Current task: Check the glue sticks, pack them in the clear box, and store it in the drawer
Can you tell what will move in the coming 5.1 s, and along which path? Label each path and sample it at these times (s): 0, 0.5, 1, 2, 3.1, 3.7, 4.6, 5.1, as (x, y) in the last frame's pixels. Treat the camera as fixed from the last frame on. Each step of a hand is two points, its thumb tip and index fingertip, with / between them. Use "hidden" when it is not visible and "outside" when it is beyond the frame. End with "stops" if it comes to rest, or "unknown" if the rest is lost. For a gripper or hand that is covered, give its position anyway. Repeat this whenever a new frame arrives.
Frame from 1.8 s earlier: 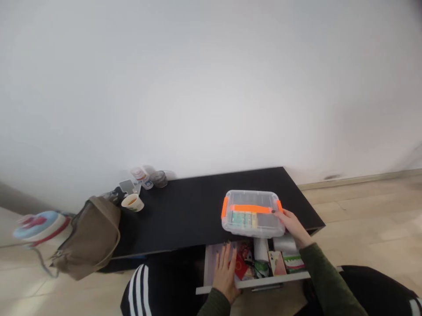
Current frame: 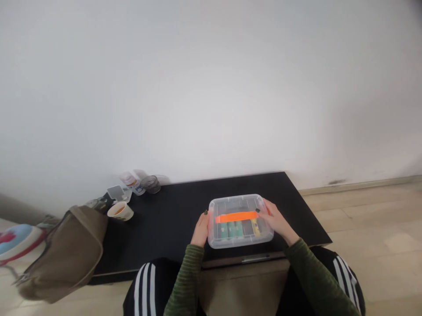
clear plastic box with orange latches: (240, 226) (225, 216) (224, 212) (222, 203) (207, 200) stops
clear lid with orange handle: (239, 218) (264, 209) (275, 199) stops
green glue stick: (224, 230) (224, 230) (224, 230) (224, 230) (224, 230) (224, 230) (224, 230) (186, 210)
green glue stick: hidden hidden (225, 207) hidden (242, 232) (238, 217) (243, 214) (245, 213)
green glue stick: hidden hidden (230, 205) hidden (246, 229) (241, 218) (250, 218) (252, 217)
yellow glue stick: (255, 227) (255, 227) (255, 227) (255, 227) (255, 227) (255, 227) (255, 227) (216, 193)
right hand: (259, 211)/(254, 201) (293, 210)/(301, 199) (285, 216)/(271, 212) unknown

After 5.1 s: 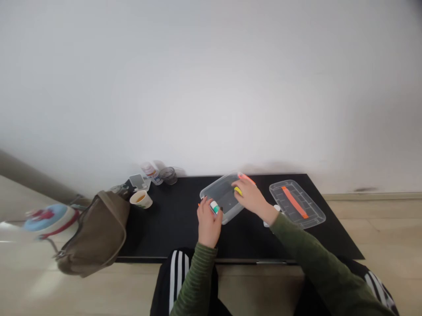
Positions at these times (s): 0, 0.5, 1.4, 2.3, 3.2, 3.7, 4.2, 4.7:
green glue stick: (216, 209) (214, 208) (220, 194) (264, 239) (255, 206) (255, 206) (253, 210) (253, 210)
yellow glue stick: (238, 190) (235, 192) (229, 195) (265, 253) (261, 213) (261, 210) (259, 214) (259, 214)
white glue cap: hidden hidden hidden (323, 201) (297, 213) (285, 219) stops
yellow glue cap: hidden hidden hidden (321, 209) (298, 219) (288, 223) (286, 216) (286, 216)
left hand: (219, 210)/(214, 199) (216, 213)/(209, 197) (221, 215)/(212, 194) (272, 252)/(266, 246) (274, 235)/(268, 214) (270, 225)/(269, 211) (254, 236)/(251, 219) (250, 271)/(254, 260)

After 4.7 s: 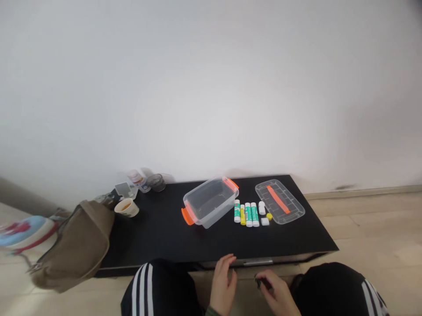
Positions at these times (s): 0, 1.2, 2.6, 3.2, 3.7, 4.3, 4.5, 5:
green glue stick: (237, 212) (237, 212) (237, 212) (237, 212) (237, 208) (233, 217) (233, 224) (244, 247)
white glue cap: (265, 221) (264, 224) (262, 225) (262, 225) (263, 222) (265, 222) (269, 224) (265, 234)
left hand: (232, 271)/(237, 260) (246, 274)/(253, 274) (226, 225)/(237, 254) (232, 220)/(236, 232) (239, 212)/(236, 211) (235, 223)/(232, 222) (234, 231)/(233, 226) (243, 261)/(244, 246)
right hand: (261, 283)/(255, 283) (264, 231)/(264, 224) (263, 225)/(265, 250) (269, 227)/(269, 237) (267, 228)/(263, 221) (267, 229)/(265, 219) (270, 230)/(269, 218) (263, 237)/(269, 230)

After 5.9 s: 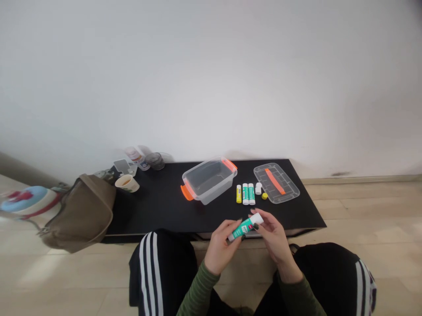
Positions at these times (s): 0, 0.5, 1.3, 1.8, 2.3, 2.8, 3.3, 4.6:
green glue stick: (241, 230) (243, 227) (226, 201) stops
yellow glue stick: (239, 194) (239, 194) (239, 194) (239, 194) (241, 192) (241, 193) (243, 207) (248, 212)
white glue cap: (256, 219) (256, 220) (228, 194) (230, 191) stops
yellow glue cap: (264, 196) (264, 196) (264, 196) (264, 196) (265, 195) (267, 199) (259, 201) (255, 209)
left hand: (239, 237)/(244, 221) (238, 234)/(243, 220) (223, 207)/(223, 201) (229, 204)/(228, 197) (242, 197)/(240, 195) (238, 197)/(239, 194) (239, 212)/(241, 205) (239, 217)/(244, 212)
right hand: (256, 226)/(257, 212) (255, 227)/(257, 212) (255, 225)/(254, 218) (271, 208)/(270, 201) (267, 202)/(262, 193) (267, 201)/(263, 197) (259, 204)/(260, 198) (257, 214)/(256, 206)

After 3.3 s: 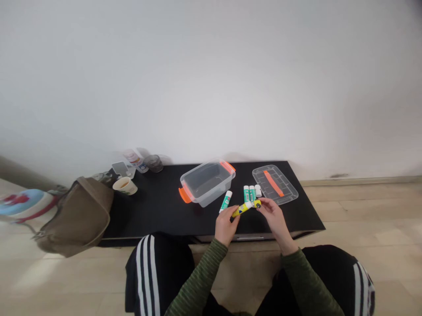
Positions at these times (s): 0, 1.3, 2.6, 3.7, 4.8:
green glue stick: (247, 195) (247, 195) (247, 195) (247, 195) (242, 217)
yellow glue stick: (241, 210) (245, 215) (245, 217) (233, 200) (233, 200)
white glue cap: (258, 193) (258, 193) (258, 193) (260, 193) (257, 207)
yellow glue cap: (257, 204) (253, 212) (252, 215) (234, 195) (234, 195)
left hand: (237, 215)/(239, 207) (237, 220)/(243, 215) (236, 221)/(241, 214) (246, 197)/(245, 193) (240, 227)/(243, 213)
right hand: (258, 207)/(259, 201) (255, 217)/(254, 209) (255, 215)/(250, 208) (260, 192)/(259, 190) (259, 211)/(259, 203)

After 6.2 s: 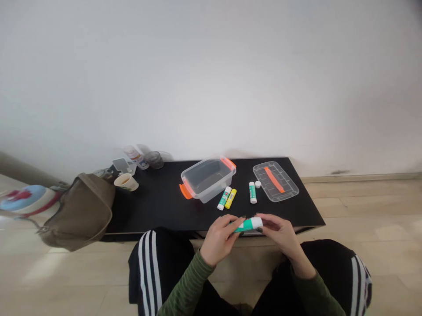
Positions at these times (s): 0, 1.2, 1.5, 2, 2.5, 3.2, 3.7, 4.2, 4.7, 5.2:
green glue stick: (246, 226) (240, 197) (240, 196) (238, 199) stops
green glue stick: (253, 192) (253, 192) (253, 192) (253, 189) (251, 200) (247, 212) (242, 214) (242, 221) (246, 228) (243, 221)
white glue cap: (257, 223) (242, 190) stops
white glue cap: (258, 184) (258, 184) (258, 184) (258, 184) (259, 184) (257, 194) (252, 203) (254, 214) (257, 218) (252, 211)
left hand: (239, 231)/(247, 218) (240, 202)/(239, 197) (239, 200)/(240, 199) (258, 196)/(253, 189) (254, 209)/(250, 193) (246, 222)/(247, 205) (243, 219)/(244, 205) (245, 227)/(248, 211) (248, 231)/(252, 216) (244, 225)/(248, 211)
right hand: (259, 229)/(257, 217) (264, 218)/(261, 214) (266, 208)/(264, 205) (267, 203)/(264, 200) (262, 186)/(258, 180) (258, 195)/(256, 190) (255, 204)/(251, 197) (257, 217)/(252, 207) (259, 222)/(255, 212) (250, 219)/(249, 207)

